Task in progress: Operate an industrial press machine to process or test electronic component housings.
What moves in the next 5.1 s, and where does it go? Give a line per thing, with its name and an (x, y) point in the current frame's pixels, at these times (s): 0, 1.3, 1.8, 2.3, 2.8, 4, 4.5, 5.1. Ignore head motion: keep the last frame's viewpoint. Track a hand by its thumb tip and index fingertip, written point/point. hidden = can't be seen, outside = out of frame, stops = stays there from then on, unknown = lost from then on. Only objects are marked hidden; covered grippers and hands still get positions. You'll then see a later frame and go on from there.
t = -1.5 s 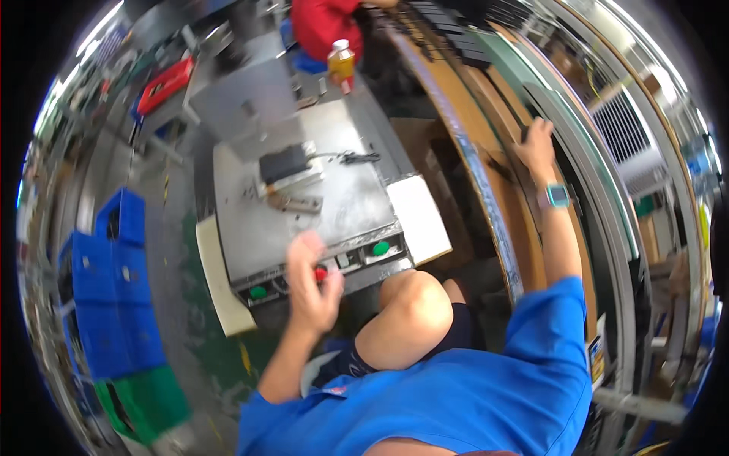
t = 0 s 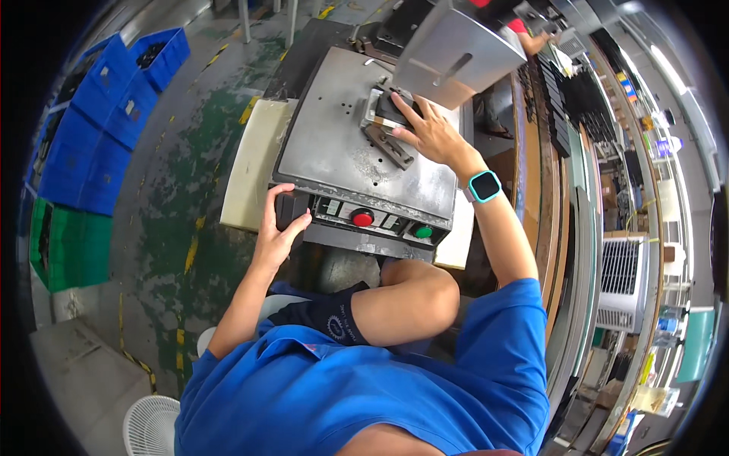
black power adapter with cord: (293, 209) (573, 375) (575, 352) (590, 362) (590, 362) hidden hidden hidden
left hand: (309, 219)/(294, 187) (406, 319)/(418, 268) (444, 321)/(460, 281) (448, 326)/(462, 305) (449, 330)/(460, 312) (454, 343)/(451, 338) (454, 350)/(449, 346) (455, 350)/(461, 340)
right hand: (401, 138)/(401, 98) (573, 374)/(576, 378) (567, 352)/(579, 356) (565, 346)/(585, 345) (493, 359)/(506, 338) (440, 375)/(459, 350) (446, 381)/(461, 357) (521, 334)/(540, 322)

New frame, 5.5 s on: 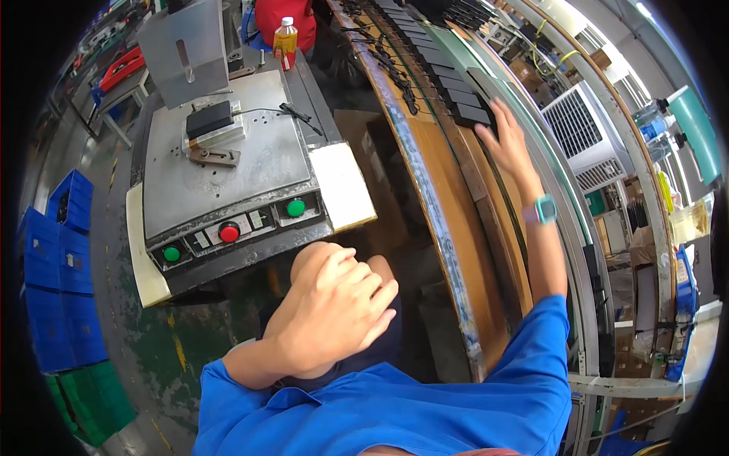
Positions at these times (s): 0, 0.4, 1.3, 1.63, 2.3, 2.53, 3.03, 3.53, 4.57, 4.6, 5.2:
black power adapter with cord: (210, 120) (210, 120) (210, 120) (210, 120) (210, 120) (210, 120) (210, 120) (210, 120) (210, 120) (210, 120) (150, 240)
black power adapter with cord: (436, 62) (427, 65) (471, 121) (479, 131) (479, 118) (506, 85) (491, 214) (440, 242) (360, 163) (359, 146) (239, 103)
left hand: (386, 313)/(383, 291) (384, 328)/(383, 294) (375, 323)/(374, 292) unknown
right hand: (476, 130)/(489, 103) (418, 71)/(433, 53) (463, 128)/(473, 110) (472, 143)/(483, 123) (477, 133)/(485, 105) (504, 100)/(515, 54) (490, 214)/(469, 116) (446, 251)/(459, 202) (363, 204)/(354, 170) (368, 187)/(362, 159) (249, 111)/(244, 84)

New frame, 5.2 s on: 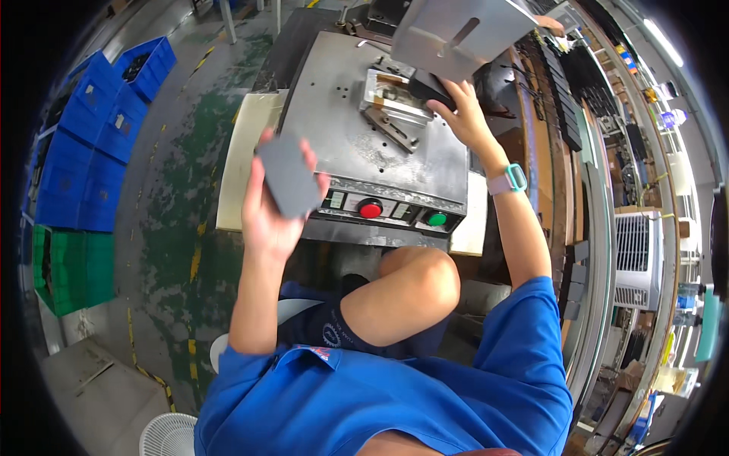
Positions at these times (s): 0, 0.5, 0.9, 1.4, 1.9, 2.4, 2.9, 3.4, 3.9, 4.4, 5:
black power adapter with cord: (288, 176) (291, 216) (383, 198) (622, 312) (591, 376) hidden hidden hidden hidden hidden hidden
black power adapter with cord: (431, 89) (400, 90) (400, 90) (400, 90) (400, 90) (400, 90) (353, 96) (267, 235) (344, 192) (642, 283) (601, 338)
black power adapter with cord: (572, 310) (572, 310) (572, 310) (572, 310) (576, 290) (640, 338) (516, 138) (393, 89) (403, 92) stops
left hand: (254, 167)/(276, 131) (305, 225)/(288, 192) (390, 210)/(383, 153) (442, 302)/(460, 266) (449, 299)/(466, 269) (374, 162)/(361, 118) (330, 85)/(331, 56) (282, 244)/(272, 212) (371, 208)/(361, 154) (437, 296)/(443, 243) (441, 292)/(452, 255)
right hand: (432, 102)/(439, 73) (427, 175)/(416, 116) (416, 234)/(434, 163) (606, 302)/(619, 302) (556, 285)/(575, 293) (636, 321)/(649, 321) (503, 151)/(517, 132) (404, 115)/(395, 75) (396, 241)/(406, 170) (638, 273)/(641, 264) (554, 282)/(579, 275)

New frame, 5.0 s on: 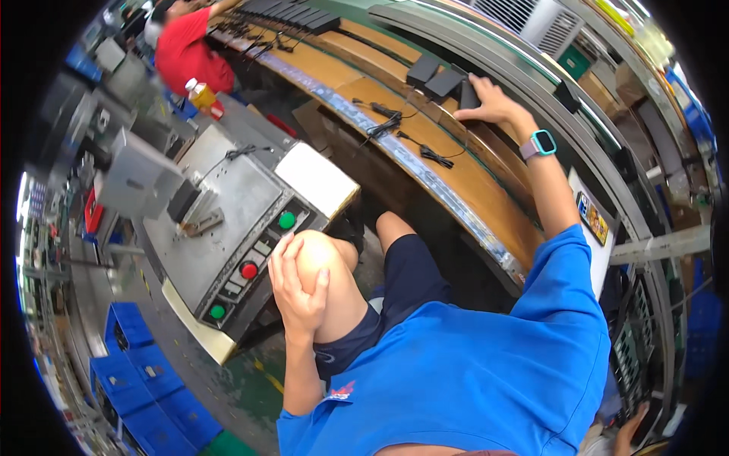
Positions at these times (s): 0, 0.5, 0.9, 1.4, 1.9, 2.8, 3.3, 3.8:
black power adapter with cord: (183, 199) (183, 199) (172, 228) (233, 323) (222, 247) (567, 92) hidden hidden
black power adapter with cord: (469, 97) outside (225, 136) (183, 206) (188, 199) (188, 199) (188, 199) (167, 232)
black power adapter with cord: (444, 83) (444, 83) (444, 83) (444, 83) (444, 83) (445, 87) outside (225, 133)
left hand: (324, 269)/(299, 241) (192, 232)/(165, 232) (162, 248)/(144, 230) (238, 316)/(217, 314) (208, 277)/(182, 259) (337, 270)/(309, 241) (246, 255)/(231, 244) (168, 240)/(148, 221)
right hand: (463, 115)/(479, 80) (498, 0)/outside (251, 141)/(244, 118) (216, 196)/(179, 191) (241, 289)/(208, 255) (422, 78)/(451, 52) outside (234, 142)/(227, 116)

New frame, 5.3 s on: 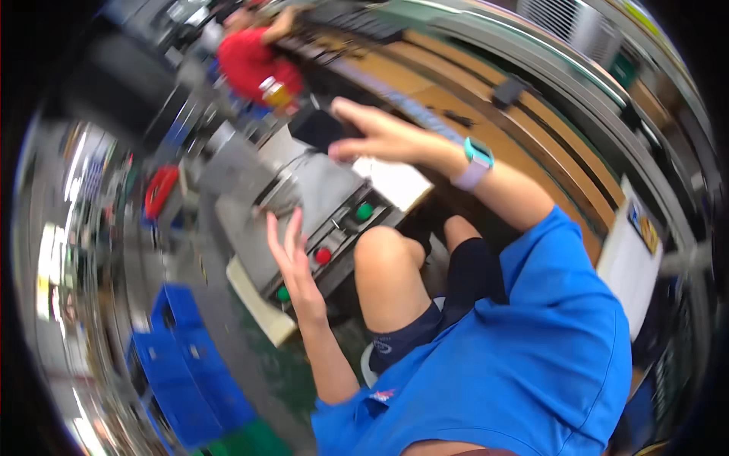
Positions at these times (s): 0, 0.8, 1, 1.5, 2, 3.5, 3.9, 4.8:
black power adapter with cord: (319, 128) (614, 102) hidden hidden hidden hidden hidden hidden
black power adapter with cord: (267, 192) (267, 192) (267, 192) (256, 196) (245, 311) (627, 111) (623, 110) (660, 148)
black power adapter with cord: (508, 92) (495, 96) (493, 85) (392, 62) (265, 176) (259, 190) stops
left hand: (305, 247)/(281, 215) (403, 260)/(382, 231) (394, 272)/(370, 247) (263, 195)/(232, 182) (264, 314)/(259, 292) (398, 271)/(369, 240) (418, 273)/(388, 241) (440, 291)/(413, 254)
right hand: (334, 151)/(328, 130) (495, 92)/(517, 73) (485, 96)/(499, 62) (406, 72)/(397, 38) (281, 179)/(255, 164) (620, 112)/(634, 103) (623, 125)/(637, 103) (656, 156)/(668, 140)

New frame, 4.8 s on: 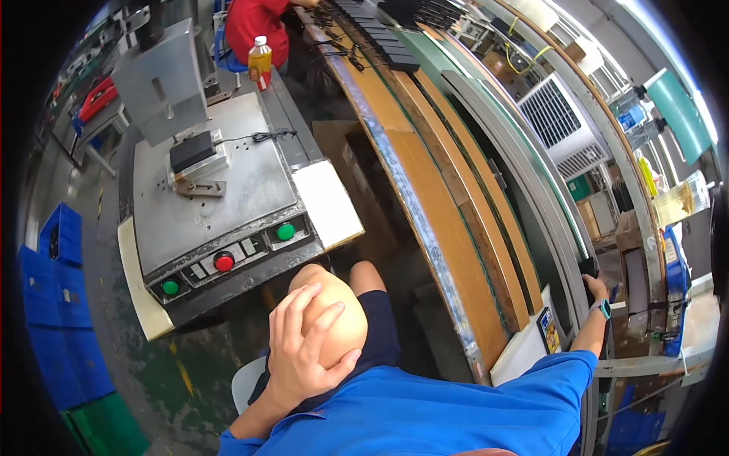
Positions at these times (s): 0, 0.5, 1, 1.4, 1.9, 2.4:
black power adapter with cord: (589, 269) (594, 287) hidden hidden hidden hidden
left hand: (352, 349)/(338, 305) (352, 331)/(337, 287) (378, 300)/(370, 272) (393, 305)/(390, 277) (389, 311)/(386, 283) (394, 309)/(391, 280)
right hand: (583, 274)/(600, 265) (456, 249)/(465, 225) (396, 335)/(394, 317) (395, 344)/(393, 334) (392, 352)/(388, 343) (394, 358)/(385, 344)

